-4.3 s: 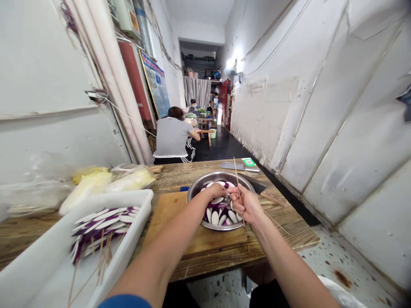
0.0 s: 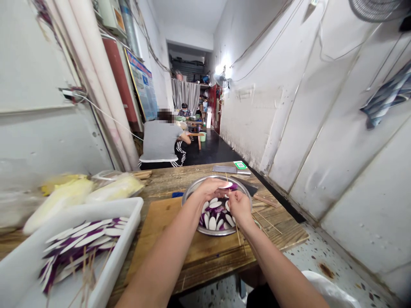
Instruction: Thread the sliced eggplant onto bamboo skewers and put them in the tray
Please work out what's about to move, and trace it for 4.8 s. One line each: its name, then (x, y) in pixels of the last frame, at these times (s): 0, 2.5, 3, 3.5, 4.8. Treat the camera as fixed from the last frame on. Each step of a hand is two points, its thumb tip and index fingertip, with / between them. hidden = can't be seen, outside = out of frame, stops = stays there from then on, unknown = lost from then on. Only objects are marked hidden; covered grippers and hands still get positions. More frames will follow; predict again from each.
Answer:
purple-skinned eggplant slice: (225, 185) (230, 183) (229, 184) hidden (226, 198)
left hand: (230, 184)/(229, 185) (226, 182)/(223, 174) (223, 211)/(226, 205) (226, 188)/(225, 187) (216, 174)/(216, 174)

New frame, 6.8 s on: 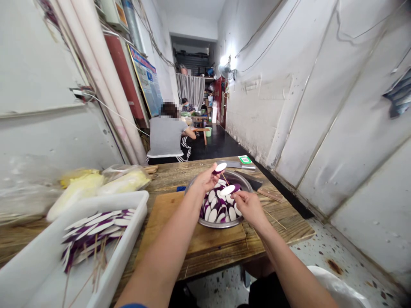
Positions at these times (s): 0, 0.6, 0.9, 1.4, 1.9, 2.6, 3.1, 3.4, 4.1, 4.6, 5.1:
bamboo skewer: (236, 198) (237, 199) (238, 199) (237, 198) (238, 196) (244, 192) (243, 193) (242, 194) (233, 197) stops
purple-skinned eggplant slice: (228, 190) (228, 190) (229, 190) (229, 187) (233, 179) (241, 175) (241, 176) (238, 177) (225, 186) (223, 188) (223, 188)
purple-skinned eggplant slice: (221, 167) (223, 170) (224, 170) (228, 173) (236, 171) (244, 170) (245, 171) (241, 171) (226, 177) (225, 178) (224, 180)
purple-skinned eggplant slice: hidden hidden hidden hidden hidden hidden hidden (225, 188) (217, 165) (214, 167) (214, 168)
left hand: (218, 166)/(221, 168) (221, 167)/(222, 169) (221, 169)/(223, 170) (227, 170)/(224, 173) (224, 173)/(225, 175) unknown
right hand: (235, 195)/(230, 201) (235, 195)/(230, 201) (236, 195)/(231, 200) (235, 192)/(231, 197) (238, 185)/(233, 188) (243, 183)/(239, 185) (243, 184)/(238, 185) (241, 185)/(236, 186) (232, 190)/(228, 193) (230, 192)/(226, 194) (230, 193)/(226, 198)

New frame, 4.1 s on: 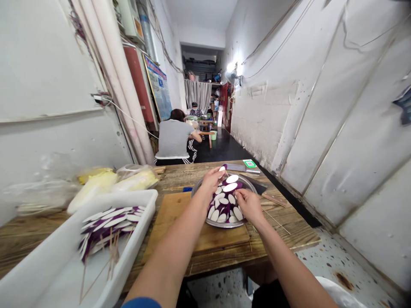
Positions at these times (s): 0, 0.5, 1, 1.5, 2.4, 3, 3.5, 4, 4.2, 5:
bamboo skewer: (238, 198) (237, 199) (237, 199) (238, 199) (239, 200) (242, 196) (243, 195) (242, 196) (242, 195) (246, 194)
purple-skinned eggplant slice: (230, 187) (228, 190) (228, 190) (228, 191) (230, 190) (235, 184) (236, 183) (237, 184) (236, 184) (244, 181)
purple-skinned eggplant slice: (232, 179) (230, 180) (229, 182) (230, 182) (232, 183) (238, 176) (241, 176) (240, 175) (239, 175) (248, 174)
purple-skinned eggplant slice: (223, 168) (220, 169) (220, 170) (221, 172) (225, 176) (230, 172) (232, 170) (232, 170) (231, 170) (241, 167)
left hand: (225, 171)/(223, 167) (219, 169)/(219, 169) (218, 169)/(219, 169) (220, 171)/(219, 170) (227, 176)/(226, 174) (222, 163)/(230, 172) (237, 175)/(236, 174) (232, 176)/(232, 177) (233, 176)/(232, 176) (229, 192)/(227, 189)
right hand: (237, 192)/(233, 195) (235, 194)/(231, 196) (235, 194)/(231, 199) (236, 195)/(231, 200) (237, 194)/(232, 198) (241, 190)/(235, 192) (242, 189)/(237, 191) (242, 190)/(237, 191) (242, 190)/(237, 191) (248, 189)/(243, 188)

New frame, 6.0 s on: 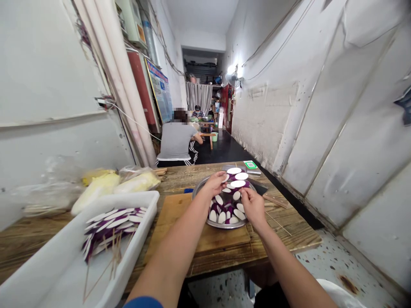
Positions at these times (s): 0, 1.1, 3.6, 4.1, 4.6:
purple-skinned eggplant slice: (238, 184) (231, 189) stops
purple-skinned eggplant slice: (241, 176) (233, 180) (230, 182) stops
purple-skinned eggplant slice: (234, 171) (225, 177) (222, 180) stops
purple-skinned eggplant slice: (225, 178) (218, 174) hidden hidden (223, 169)
left hand: (228, 176)/(228, 171) (226, 174)/(219, 169) unknown
right hand: (243, 190)/(238, 191) (238, 193)/(234, 196) (236, 195)/(232, 198) stops

